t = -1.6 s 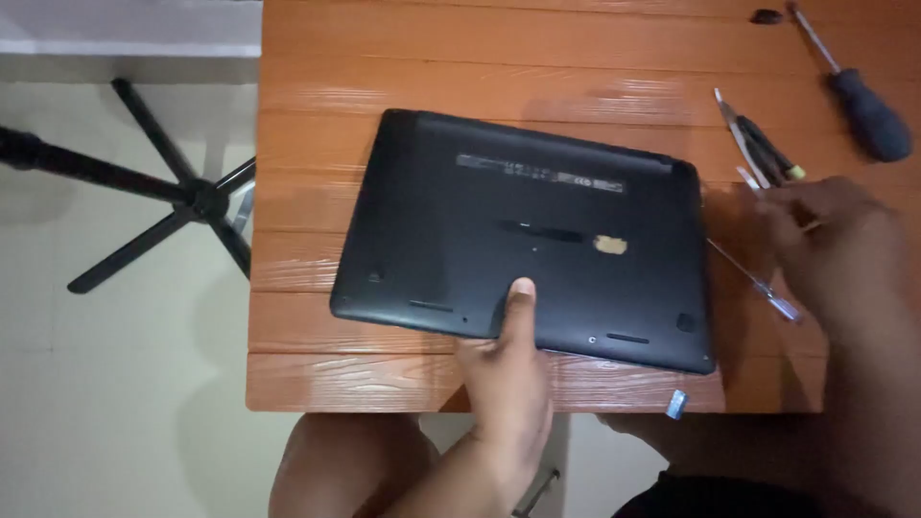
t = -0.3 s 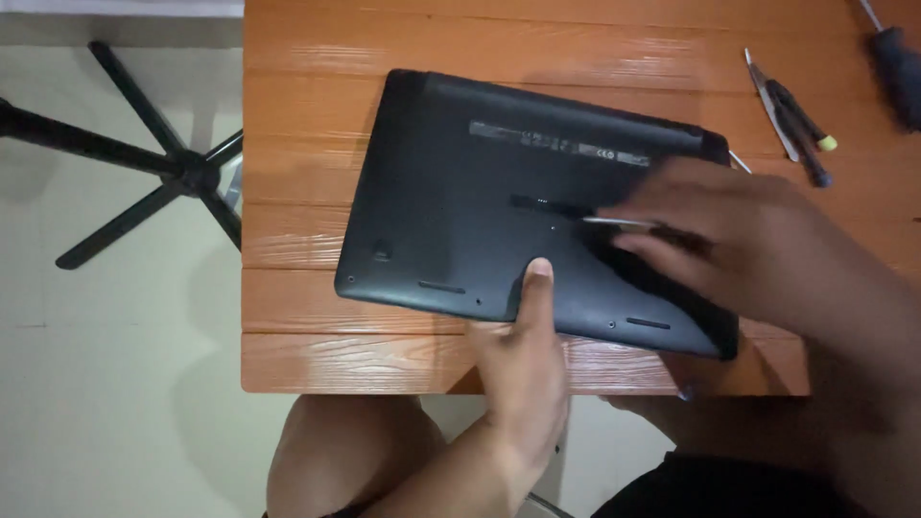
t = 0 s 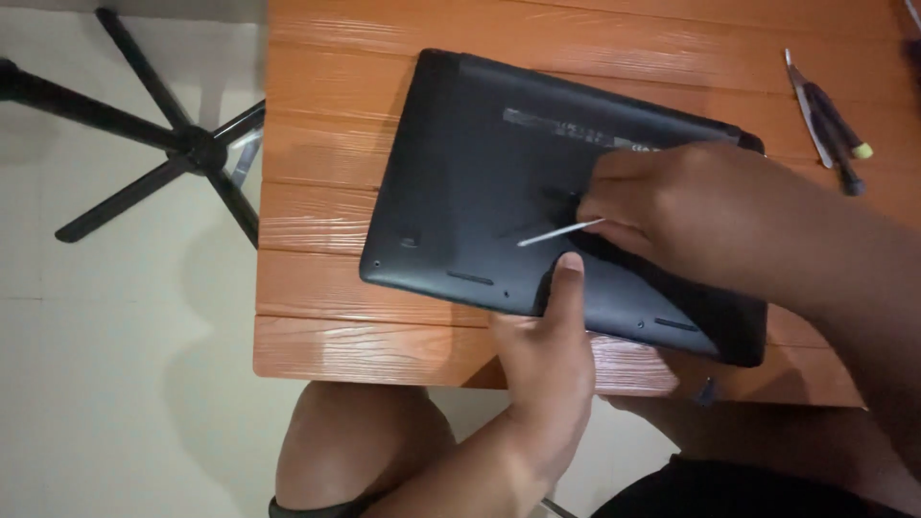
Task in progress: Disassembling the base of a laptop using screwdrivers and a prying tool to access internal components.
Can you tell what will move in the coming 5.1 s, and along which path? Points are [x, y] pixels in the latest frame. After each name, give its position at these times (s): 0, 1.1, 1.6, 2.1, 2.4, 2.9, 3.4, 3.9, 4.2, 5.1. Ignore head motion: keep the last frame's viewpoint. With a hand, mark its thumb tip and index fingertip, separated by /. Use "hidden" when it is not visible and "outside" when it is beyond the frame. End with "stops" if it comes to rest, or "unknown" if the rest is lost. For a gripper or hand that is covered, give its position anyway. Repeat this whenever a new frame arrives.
clear-handled small screwdriver: [583, 226] [790, 181] [773, 256] [767, 273] [681, 278] [746, 170] [746, 149] [714, 137] [717, 146] [686, 155]
left hand: [569, 255]/[535, 242] [586, 259]/[553, 237] [596, 268]/[560, 247] [583, 268]/[552, 244] stops
right hand: [600, 225]/[602, 228] [790, 201]/[766, 172] [723, 229]/[712, 206] [714, 268]/[710, 243] [710, 291]/[691, 266] [759, 146]/[733, 152] [705, 148]/[696, 144] [670, 138]/[663, 166] [690, 120]/[678, 140] [703, 123]/[733, 99]

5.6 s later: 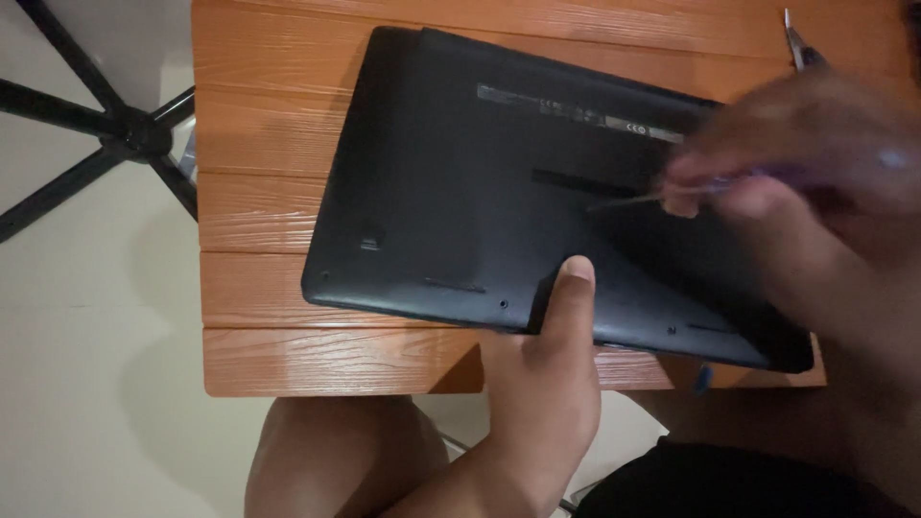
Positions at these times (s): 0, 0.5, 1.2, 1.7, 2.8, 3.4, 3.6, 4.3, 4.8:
black laptop: [558, 200] [560, 199] [558, 198] [558, 208] [564, 219] [573, 218] [571, 217] [576, 200] [576, 200]
clear-handled small screwdriver: [712, 184] [737, 280] [638, 305] hidden [800, 183] stops
black precision screwdriver with blue cap: [834, 124] [834, 124] [834, 124] [834, 124] [844, 109] [892, 123] [908, 134] [885, 159] [720, 180]
left hand: [575, 264]/[528, 243] [576, 261]/[537, 242] [577, 265]/[541, 244] [616, 250]/[562, 225] [689, 253]/[621, 207] [722, 277]/[645, 218] [710, 314]/[638, 249] [552, 101]/[543, 17] [561, 293]/[542, 101]
right hand: [707, 191]/[675, 176] [730, 286]/[681, 270] [616, 347]/[624, 298] outside [877, 122]/[893, 113] [886, 161]/[904, 149] [892, 173]/[910, 161] [876, 151]/[901, 141] [748, 153]/[735, 154]

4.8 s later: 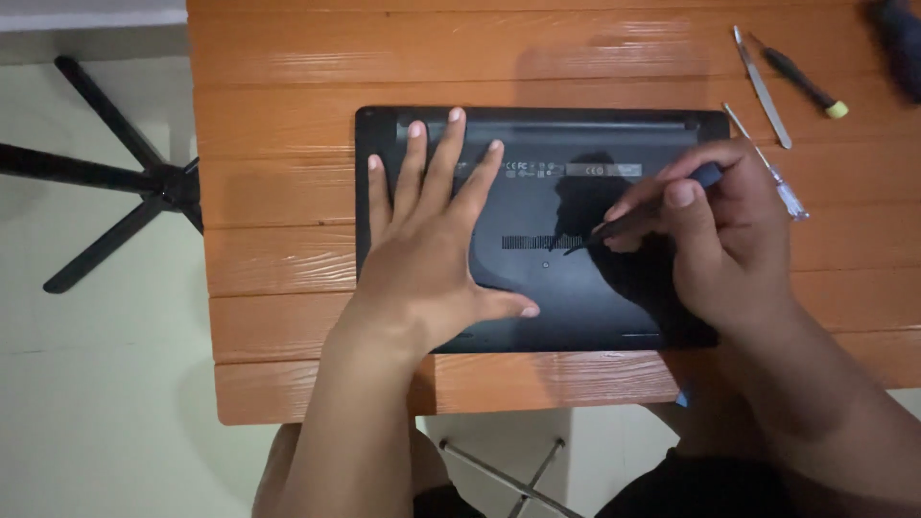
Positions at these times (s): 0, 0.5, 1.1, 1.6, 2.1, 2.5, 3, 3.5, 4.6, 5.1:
black precision screwdriver with blue cap: [645, 211] [613, 237] [554, 245] [566, 244] [585, 246] [589, 252] [583, 258] [579, 257] [596, 253] [583, 252]
left hand: [535, 316]/[497, 144] [539, 309]/[488, 136] [539, 309]/[488, 137] [538, 307]/[487, 136] [531, 308]/[557, 228] [575, 273]/[570, 271] [575, 272]/[557, 271] [574, 277]/[580, 254] [586, 280]/[582, 247] [572, 273]/[581, 254]
right hand: [676, 182]/[672, 181] [635, 219]/[636, 209] [613, 257]/[562, 250] [595, 249]/[584, 234] [605, 256]/[606, 227] [581, 278]/[591, 247] [567, 280]/[578, 239] [583, 261]/[585, 249] [588, 257]/[588, 230] [594, 251]/[574, 235]

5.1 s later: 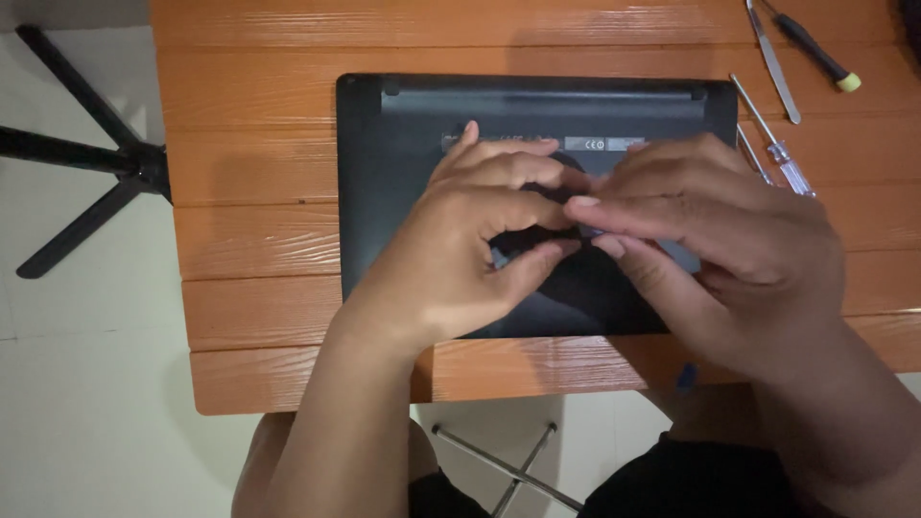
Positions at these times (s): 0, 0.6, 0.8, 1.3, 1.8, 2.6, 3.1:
black precision screwdriver with blue cap: [587, 229] [581, 235] [589, 225] [559, 212] [586, 227] stops
left hand: [572, 254]/[582, 233] [581, 260]/[577, 228] [570, 253]/[568, 238] [583, 246]/[534, 226] [572, 252]/[618, 218] [582, 255]/[555, 247] [581, 260]/[596, 227]
right hand: [598, 228]/[576, 210] [588, 236]/[591, 213] [602, 241]/[596, 192] [588, 283]/[593, 176] [612, 228]/[650, 140] [571, 260]/[588, 205] [611, 227]/[584, 198]

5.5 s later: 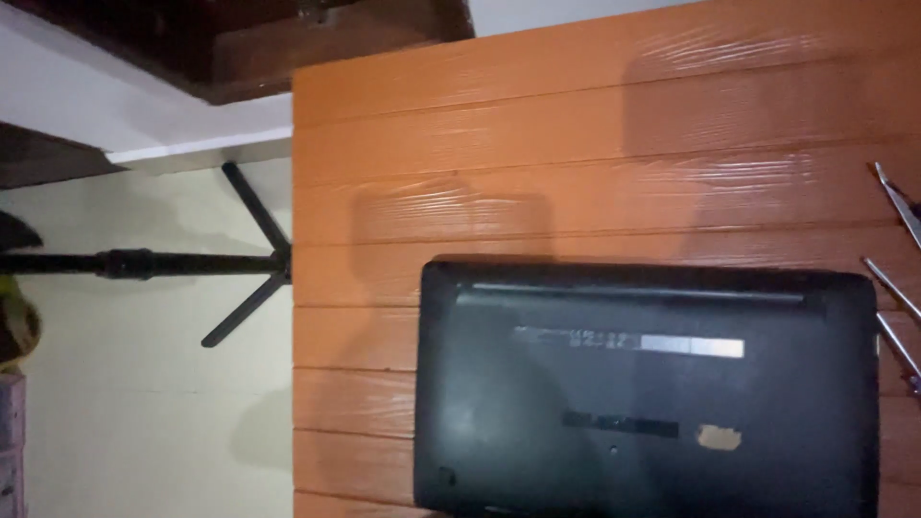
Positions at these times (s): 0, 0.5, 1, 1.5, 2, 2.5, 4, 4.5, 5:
black precision screwdriver with blue cap: hidden hidden hidden hidden [837, 317] [808, 310] [684, 373] [604, 353] [604, 353]
right hand: [591, 429]/[586, 424] [598, 440]/[589, 431] outside outside [783, 397]/[814, 361] [774, 395]/[797, 357] [718, 438]/[722, 425] outside outside

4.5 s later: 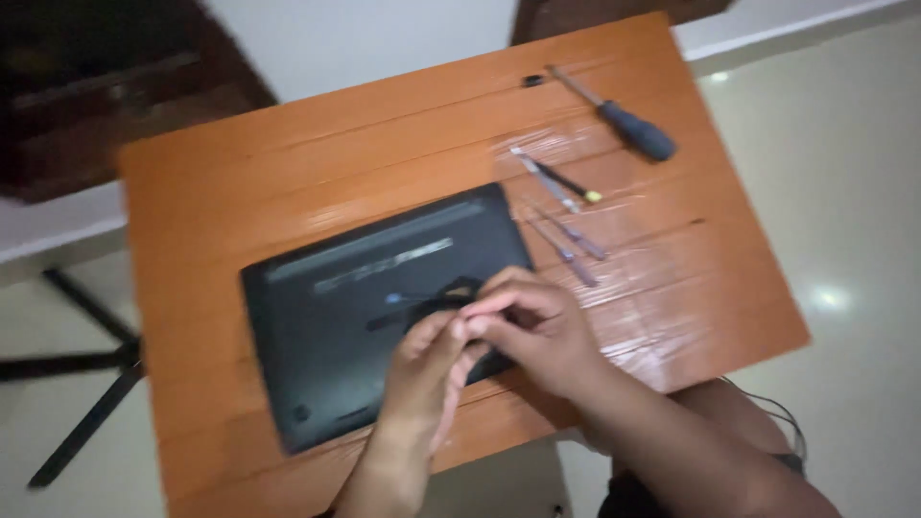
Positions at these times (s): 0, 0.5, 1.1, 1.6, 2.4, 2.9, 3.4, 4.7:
left hand: [459, 324]/[472, 320] [399, 303]/[401, 292] [317, 283]/[330, 279] [317, 283]/[329, 279] [419, 321]/[393, 278] stops
right hand: [466, 321]/[463, 316] [782, 161]/[774, 166] [678, 176]/[648, 179] [676, 181]/[651, 177] [655, 203]/[686, 210] [725, 219]/[705, 229] [692, 225]/[686, 239] [665, 239]/[659, 250]

